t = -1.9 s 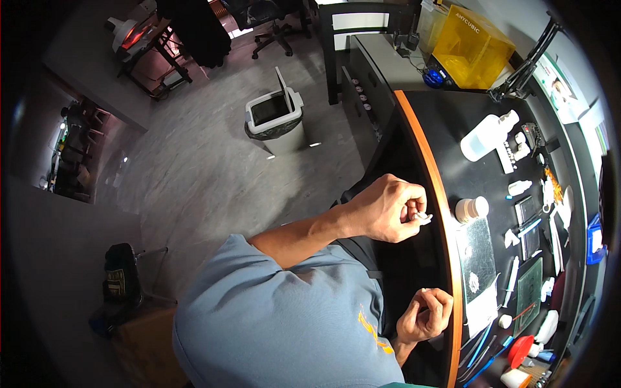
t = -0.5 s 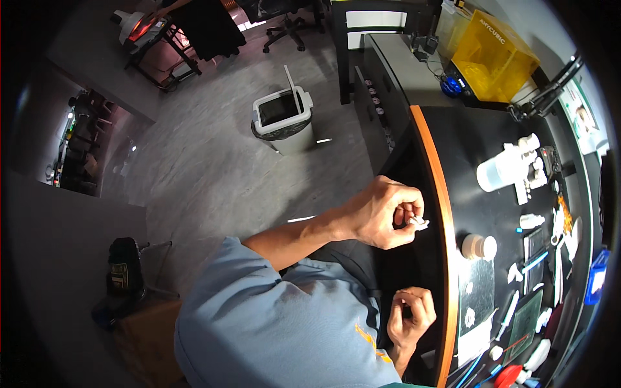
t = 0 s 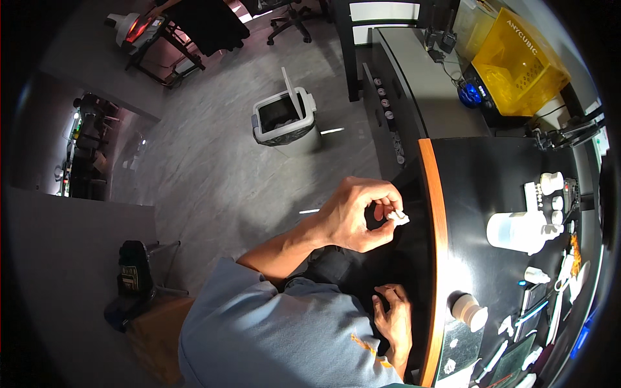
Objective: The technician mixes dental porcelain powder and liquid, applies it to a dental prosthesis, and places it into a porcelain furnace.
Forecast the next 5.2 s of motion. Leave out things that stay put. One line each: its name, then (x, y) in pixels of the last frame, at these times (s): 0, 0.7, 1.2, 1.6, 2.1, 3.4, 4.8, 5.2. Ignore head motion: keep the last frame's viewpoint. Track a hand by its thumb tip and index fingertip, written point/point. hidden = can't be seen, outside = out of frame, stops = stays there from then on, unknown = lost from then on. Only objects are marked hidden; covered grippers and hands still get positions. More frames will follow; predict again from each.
white dental prosthesis on small firing tray: (399, 217) (387, 211) (395, 210) (401, 214) (416, 236) (100, 112) (92, 106) (91, 96)
metal tweezers: outside outside outside outside hidden hidden (128, 65) (123, 59)
left hand: (392, 223)/(396, 213) (382, 209)/(392, 198) (391, 210)/(401, 201) (398, 212)/(408, 205) (411, 234)/(419, 224) (98, 126)/(101, 114) (93, 106)/(91, 108) (91, 97)/(90, 98)
right hand: (376, 297)/(378, 290) (370, 325)/(369, 316) outside outside outside (452, 86)/(467, 125) (125, 61)/(128, 62) (120, 57)/(122, 58)

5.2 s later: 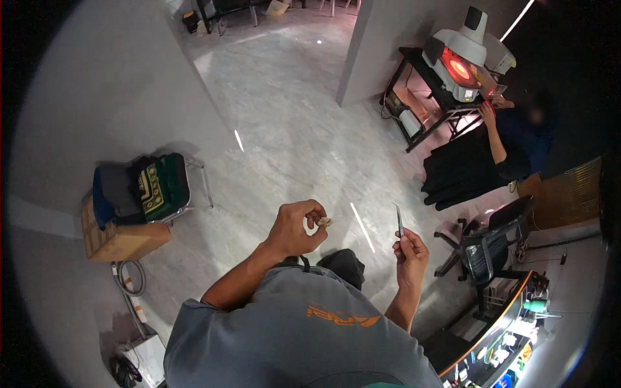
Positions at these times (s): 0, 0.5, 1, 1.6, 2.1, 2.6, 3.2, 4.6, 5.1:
white dental prosthesis on small firing tray: (324, 222) (381, 125) (384, 69) (384, 49) (397, 49) (403, 50) stops
metal tweezers: (400, 223) (432, 118) (429, 73) (451, 73) (466, 81) stops
left hand: (322, 225)/(321, 217) (379, 129)/(377, 123) (382, 70)/(382, 66) (382, 50)/(382, 46) (395, 50)/(394, 47) (402, 50)/(401, 47) (405, 51)/(404, 48) stops
right hand: (402, 237)/(401, 229) (437, 127)/(434, 122) (429, 77)/(427, 76) (451, 74)/(452, 78) (464, 78)/(466, 83) stops

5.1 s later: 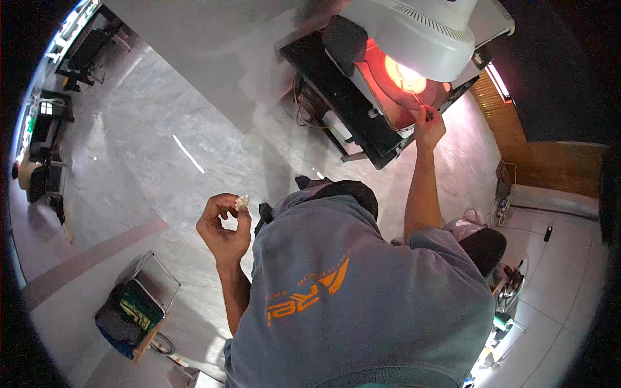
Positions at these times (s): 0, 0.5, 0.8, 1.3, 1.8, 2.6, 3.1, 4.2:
metal tweezers: (420, 103) (415, 122) (413, 128) (411, 130) (411, 131) (412, 133) (413, 133) (419, 134)
small triangular ceramic firing tray: (409, 83) (400, 103) (399, 110) stops
right hand: (420, 105)/(423, 106) (415, 125)/(417, 125) (413, 131)/(416, 132) (412, 134)/(415, 135) (412, 135)/(415, 136) (413, 136)/(416, 136) (414, 136)/(417, 136) (417, 136)/(421, 136)

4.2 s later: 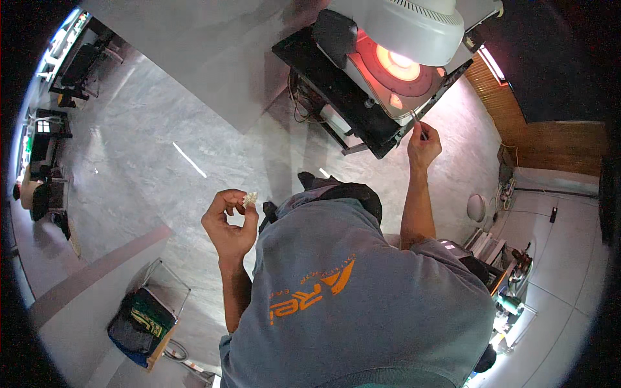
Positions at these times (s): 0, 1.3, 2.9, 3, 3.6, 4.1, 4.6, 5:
white dental prosthesis on small firing tray: (249, 199) (359, 224) (407, 125) (406, 123) (407, 110) (404, 105) stops
metal tweezers: (416, 120) (443, 148) (445, 126) (443, 125) (446, 125) (448, 123) (442, 121) (427, 115)
left hand: (246, 203)/(241, 198) (348, 224)/(345, 222) (399, 130)/(393, 129) (398, 129)/(393, 129) (400, 112)/(394, 113) (398, 111)/(392, 110) (403, 124)/(397, 122) (363, 202)/(358, 205)
right hand: (415, 123)/(419, 123) (446, 155)/(445, 155) (450, 129)/(448, 126) (449, 129)/(447, 126) (451, 129)/(449, 127) (453, 127)/(451, 125) (446, 124)/(444, 121) (428, 118)/(427, 114)

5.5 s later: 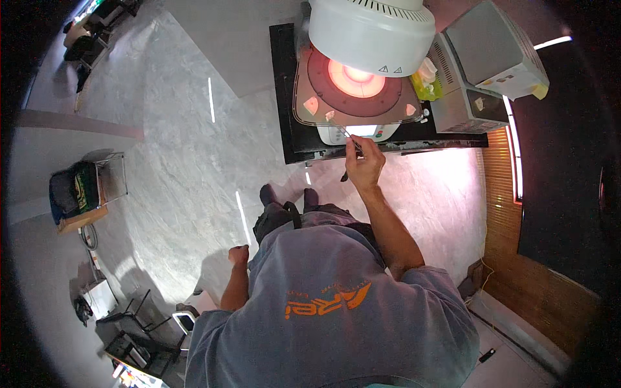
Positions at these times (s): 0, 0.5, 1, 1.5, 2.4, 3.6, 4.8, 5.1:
white dental prosthesis on small firing tray: (330, 115) (330, 115) (331, 114) (356, 75) (356, 71) (362, 77) stops
metal tweezers: (349, 137) (349, 136) (351, 136) (371, 91) (373, 84) (368, 121) (237, 236) (236, 247)
right hand: (348, 141)/(351, 136) (347, 140)/(350, 136) (349, 137)/(351, 132) (373, 95)/(377, 94) (373, 86)/(377, 86) (367, 122)/(370, 117) (367, 171)/(369, 174) (370, 191)/(371, 200)

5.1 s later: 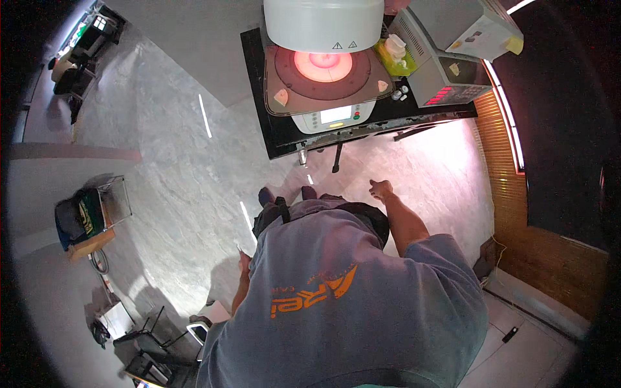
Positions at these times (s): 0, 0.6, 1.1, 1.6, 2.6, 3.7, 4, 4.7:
metal tweezers: (240, 250) (238, 230) (243, 240) (240, 237) (242, 239) (243, 236) (246, 236) (252, 256)
left hand: (239, 244)/(250, 252) (237, 227)/(248, 239) (243, 235)/(251, 246) (240, 233)/(250, 245) (239, 235)/(248, 246) (244, 234)/(253, 244) (246, 234)/(254, 246) (257, 251)/(261, 260)
right hand: (366, 179)/(368, 187) (366, 121)/(368, 118) (359, 112)/(364, 121) (359, 109)/(367, 123) (356, 113)/(364, 127) (356, 114)/(365, 125) (358, 115)/(366, 125) (389, 147)/(388, 149)

